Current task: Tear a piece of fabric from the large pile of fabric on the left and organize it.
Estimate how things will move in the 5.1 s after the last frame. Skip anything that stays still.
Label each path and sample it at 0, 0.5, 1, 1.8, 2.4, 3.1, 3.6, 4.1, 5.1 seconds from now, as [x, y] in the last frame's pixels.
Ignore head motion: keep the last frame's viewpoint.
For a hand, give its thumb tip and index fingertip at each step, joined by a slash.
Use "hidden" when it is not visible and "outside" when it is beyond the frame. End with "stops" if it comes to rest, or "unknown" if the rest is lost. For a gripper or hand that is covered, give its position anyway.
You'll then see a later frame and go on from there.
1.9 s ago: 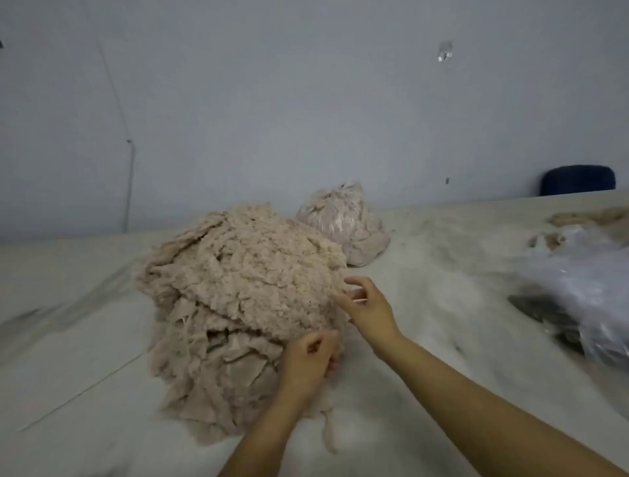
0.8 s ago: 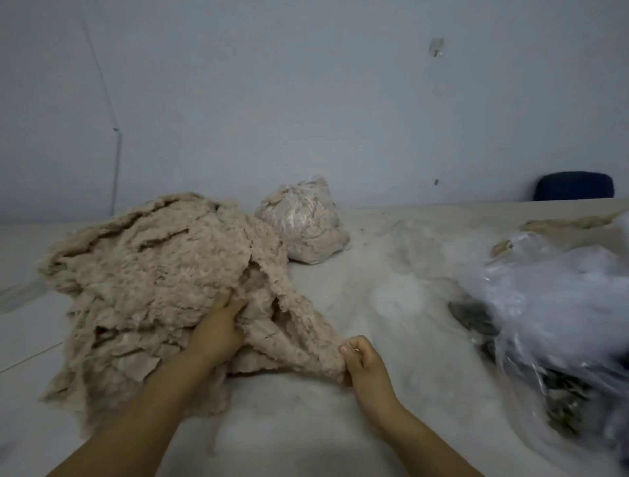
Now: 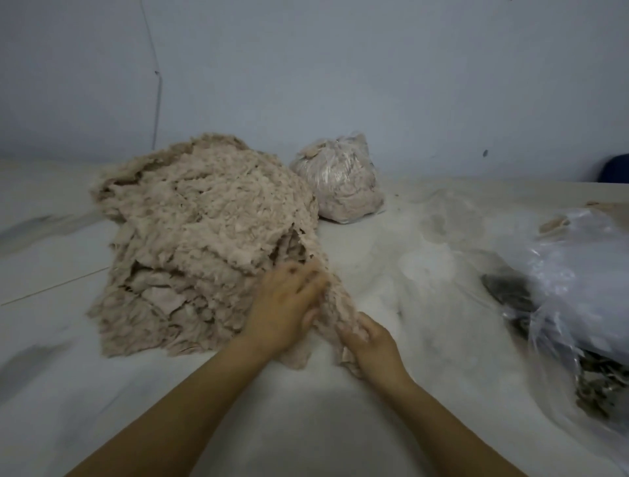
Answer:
beige fabric piece: [344, 323] [350, 344] [294, 349] [309, 356] [334, 314] [337, 363] [337, 371] [332, 361] [362, 372]
left hand: [309, 314]/[317, 283] [285, 300]/[289, 301] [326, 316]/[329, 319] [332, 309]/[335, 304] [333, 331]/[336, 312] [325, 400]/[331, 333] [354, 362]/[341, 308] [356, 390]/[333, 321] [366, 387]/[373, 350]
right hand: [333, 323]/[336, 328] [373, 337]/[372, 361] [349, 316]/[334, 330] [350, 312]/[324, 324] [377, 339]/[374, 319] [422, 392]/[402, 405] [358, 345]/[370, 330] [346, 341]/[341, 327] [380, 357]/[393, 361]

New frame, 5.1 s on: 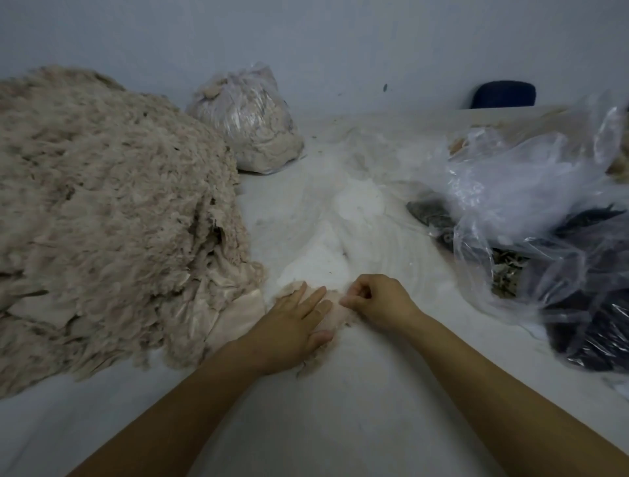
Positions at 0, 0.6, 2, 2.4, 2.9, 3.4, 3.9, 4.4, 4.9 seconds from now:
beige fabric piece: [331, 320] [310, 309] [305, 289] [304, 291] [302, 278] [297, 278] [297, 278] [297, 278] hidden
beige fabric piece: hidden hidden [249, 351] [249, 351] [249, 351] [240, 354] [286, 316] [288, 303] [292, 293]
left hand: [330, 332]/[329, 295] [303, 303]/[305, 280] [294, 295]/[302, 280] [295, 271]/[302, 261] [307, 309]/[300, 269] [271, 334]/[255, 326] [267, 278]/[263, 286] [285, 268]/[284, 278] [277, 269]/[285, 269]
right hand: [337, 300]/[350, 300] [347, 292]/[347, 296] [303, 311]/[309, 291] [329, 301]/[331, 305] [310, 338]/[315, 343] [294, 326]/[303, 335] [309, 300]/[317, 308] [299, 284]/[300, 299] [293, 290]/[294, 304]

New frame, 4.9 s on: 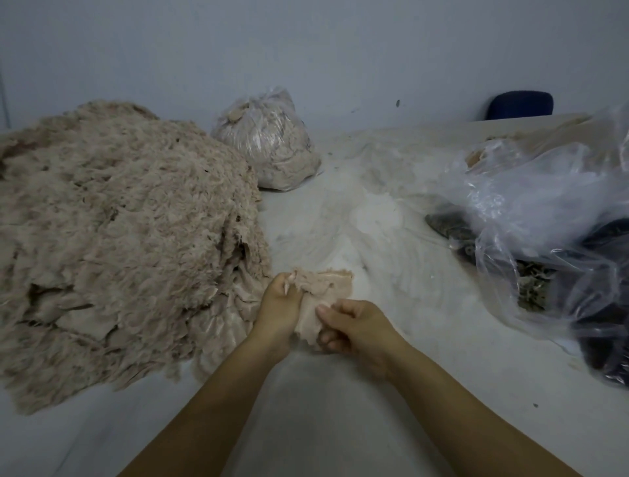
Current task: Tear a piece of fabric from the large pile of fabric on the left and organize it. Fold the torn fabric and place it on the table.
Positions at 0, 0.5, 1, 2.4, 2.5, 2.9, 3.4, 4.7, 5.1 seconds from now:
beige fabric piece: [316, 307] [323, 305] [329, 282] [339, 267] [368, 261] stops
beige fabric piece: hidden hidden hidden [233, 358] [234, 371] [264, 359] [304, 341] [325, 319] [295, 318]
left hand: [300, 283]/[308, 283] [330, 301]/[331, 293] [328, 248]/[316, 233] [266, 301]/[242, 298] [262, 315]/[243, 316] [266, 295]/[271, 315] [248, 307]/[254, 284] [317, 293]/[321, 305] [270, 274]/[282, 286]
right hand: [317, 304]/[318, 318] [324, 315]/[335, 288] [342, 295]/[323, 295] [361, 296]/[354, 290] [351, 320]/[344, 314] [276, 338]/[282, 310] [318, 333]/[324, 338] [349, 291]/[349, 293] [353, 332]/[357, 332]

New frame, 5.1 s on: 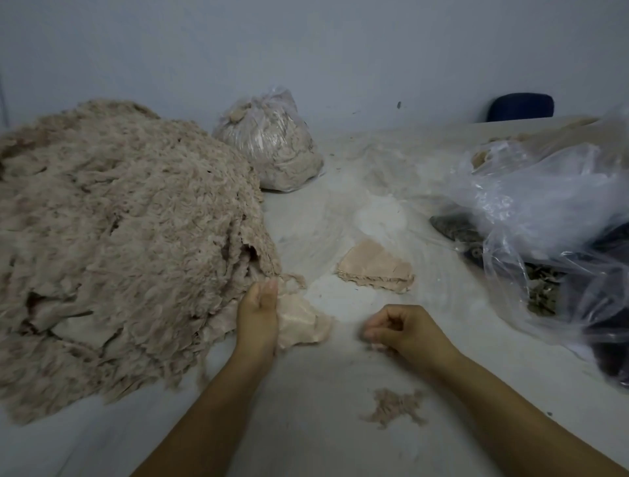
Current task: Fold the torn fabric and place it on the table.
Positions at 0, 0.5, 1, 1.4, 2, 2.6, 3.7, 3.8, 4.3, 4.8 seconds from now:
beige fabric piece: [300, 323] [335, 326] [343, 323] [340, 312] [373, 260] [375, 261] stops
beige fabric piece: hidden hidden hidden hidden hidden hidden [306, 298] [304, 304] [324, 324] [335, 329]
left hand: [274, 277]/[286, 289] [305, 278]/[315, 298] [344, 283]/[362, 301] [314, 286]/[321, 284] [364, 241]/[361, 224] [249, 329]/[261, 309] [278, 336]/[270, 287] [290, 300]/[284, 306] [301, 264]/[318, 284] [345, 312]/[337, 298]
right hand: [360, 337]/[364, 337] [349, 312]/[365, 320] [341, 295]/[333, 299] [368, 299]/[367, 292] [402, 262]/[396, 254] [371, 287]/[363, 284] [330, 291]/[350, 309] [322, 301]/[344, 316] [345, 300]/[346, 322] [342, 290]/[339, 303]

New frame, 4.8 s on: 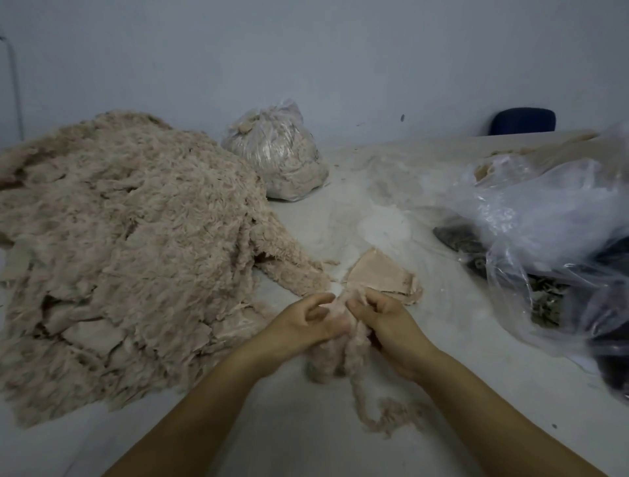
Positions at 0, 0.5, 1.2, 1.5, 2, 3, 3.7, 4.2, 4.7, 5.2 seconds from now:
beige fabric piece: [339, 336] [349, 337] [353, 332] [356, 334] [345, 344] [337, 279] [380, 254] [385, 263] stops
beige fabric piece: hidden hidden hidden hidden hidden hidden hidden [289, 296] [328, 322] [375, 335]
left hand: [349, 319]/[342, 305] [343, 289]/[355, 305] [335, 300]/[346, 309] [330, 296]/[340, 306] [348, 328]/[337, 334] [323, 283]/[313, 277] [302, 285]/[307, 293] [308, 327]/[314, 334] [273, 284]/[271, 292] [249, 303]/[262, 312]
right hand: [347, 298]/[343, 311] [348, 301]/[340, 307] [387, 284]/[370, 312] [368, 302]/[376, 324] [357, 299]/[365, 322] [354, 296]/[350, 289] [402, 273]/[403, 258] [300, 301]/[299, 307] [364, 320]/[368, 334] [402, 297]/[399, 308]

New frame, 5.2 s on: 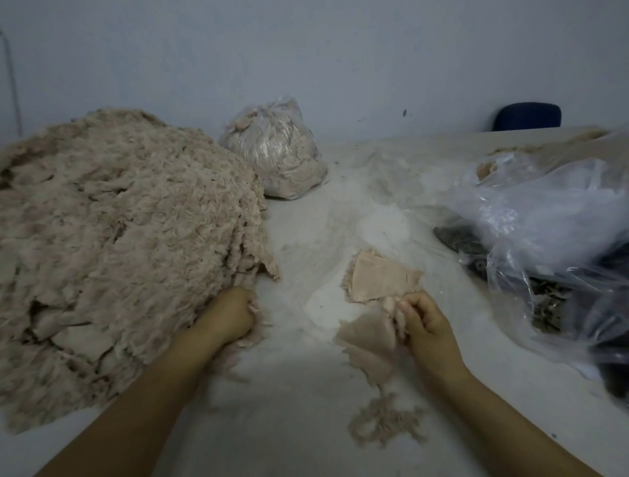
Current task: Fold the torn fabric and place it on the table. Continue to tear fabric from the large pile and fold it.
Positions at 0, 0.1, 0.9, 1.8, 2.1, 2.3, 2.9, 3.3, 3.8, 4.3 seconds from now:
beige fabric piece: [371, 339] [363, 336] [330, 351] [318, 336] [298, 303] [322, 344] [344, 305] [342, 307] [370, 292] [368, 263]
left hand: [245, 305]/[257, 314] [287, 303]/[294, 294] [341, 315]/[337, 332] [329, 288]/[328, 308] [299, 274]/[313, 286] [350, 294]/[346, 311] [313, 277]/[324, 297] [314, 276]/[301, 310] [327, 282]/[323, 335] [347, 254]/[358, 247]
right hand: [400, 300]/[396, 312] [384, 306]/[379, 319] [363, 315]/[366, 320] [332, 357]/[331, 344] [330, 377]/[330, 365] [333, 307]/[338, 297] [371, 279]/[367, 285] [375, 281]/[370, 285] [370, 270]/[369, 278] [391, 257]/[387, 256]

